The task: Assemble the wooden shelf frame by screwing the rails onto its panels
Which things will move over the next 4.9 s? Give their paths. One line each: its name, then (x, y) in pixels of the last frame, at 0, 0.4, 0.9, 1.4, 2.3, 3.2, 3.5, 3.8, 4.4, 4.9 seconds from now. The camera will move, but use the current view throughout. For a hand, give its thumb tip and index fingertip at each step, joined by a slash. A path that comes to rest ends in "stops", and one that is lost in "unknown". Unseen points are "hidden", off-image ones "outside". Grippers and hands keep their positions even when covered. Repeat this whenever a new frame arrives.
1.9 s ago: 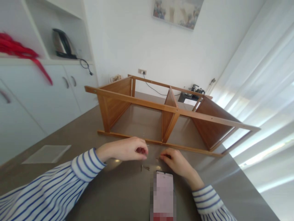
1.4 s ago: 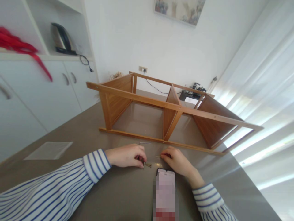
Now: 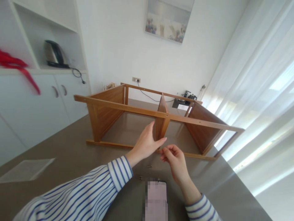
small metal screw: (161, 150) (168, 147) (166, 109) (165, 110) (168, 109) (169, 106) (169, 105) (172, 104) (168, 118) (168, 116)
wooden shelf panel: (161, 120) (163, 113) (162, 112) stops
left hand: (164, 138)/(155, 122) (166, 131)/(161, 119) (164, 134)/(161, 127) (165, 131)/(161, 122) (168, 128)/(162, 123) (170, 128)/(163, 121) (170, 127)/(163, 121) (170, 127)/(163, 122) stops
right hand: (164, 149)/(165, 151) (170, 147)/(170, 148) (169, 111)/(165, 111) (169, 110)/(167, 111) (172, 108)/(170, 108) (173, 105)/(170, 105) (173, 105)/(170, 105) (177, 104)/(174, 103) (172, 125)/(168, 120) (170, 121)/(172, 120)

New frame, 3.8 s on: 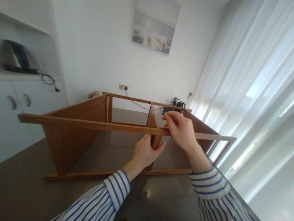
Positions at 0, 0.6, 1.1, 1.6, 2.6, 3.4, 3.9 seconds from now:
small metal screw: (163, 118) (159, 135) (160, 133) stops
right hand: (169, 118)/(166, 117) (164, 144)/(160, 138) (162, 139)/(164, 137) (162, 137)/(163, 135) (163, 133)/(165, 136) (163, 137)/(164, 131) (162, 135)/(162, 134)

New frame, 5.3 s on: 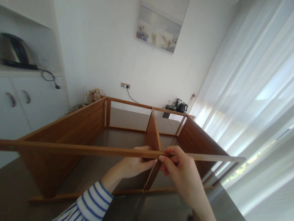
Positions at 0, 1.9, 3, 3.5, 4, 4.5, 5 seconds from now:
silver hex key: hidden (118, 198) (146, 186) (160, 181) (160, 188) (166, 167) (163, 167)
wooden shelf panel: (153, 141) (154, 142) (154, 140) (154, 136) (153, 134) stops
left hand: (155, 160)/(155, 159) (154, 172)/(150, 163) (153, 158)/(164, 142) (159, 158)/(164, 144) (159, 158)/(164, 147) stops
right hand: (162, 157)/(162, 156) (135, 220)/outside (153, 199)/(150, 197) (161, 192)/(160, 173) (167, 187)/(168, 189) (168, 181)/(168, 181) (164, 179)/(164, 181)

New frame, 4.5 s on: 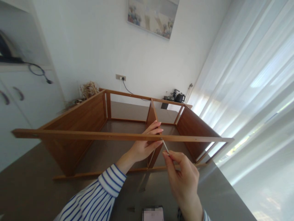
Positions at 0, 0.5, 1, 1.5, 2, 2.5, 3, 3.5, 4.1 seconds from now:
right hand: (168, 157)/(168, 157) (165, 156)/(164, 158) (163, 158)/(161, 157) (163, 157)/(161, 163) (165, 151)/(162, 153) (166, 148)/(162, 147) (166, 154)/(165, 160) (167, 148)/(161, 154) (162, 159)/(160, 154)

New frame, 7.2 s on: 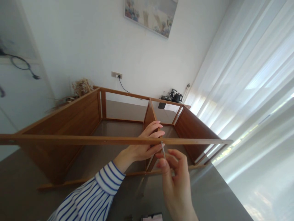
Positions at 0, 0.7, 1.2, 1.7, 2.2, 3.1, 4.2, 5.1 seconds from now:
right hand: (165, 161)/(168, 153) (176, 157)/(169, 159) (168, 166)/(167, 158) (164, 157)/(158, 165) (165, 164)/(163, 156) (175, 169)/(169, 158) (171, 164)/(167, 158) (166, 164)/(161, 159)

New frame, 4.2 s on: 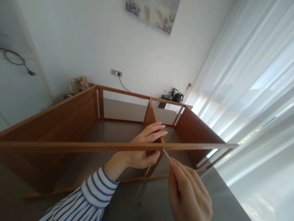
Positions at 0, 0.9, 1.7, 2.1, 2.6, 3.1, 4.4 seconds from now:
left hand: (159, 152)/(169, 135) (162, 152)/(168, 140) (155, 152)/(170, 136) (160, 149)/(169, 133) (159, 146)/(169, 133) (160, 148)/(158, 121) (159, 144)/(160, 127)
right hand: (173, 173)/(170, 167) (169, 174)/(163, 168) (175, 167)/(171, 158) (167, 153)/(164, 152) (167, 157)/(163, 158) (169, 153)/(165, 152) (167, 151)/(167, 147)

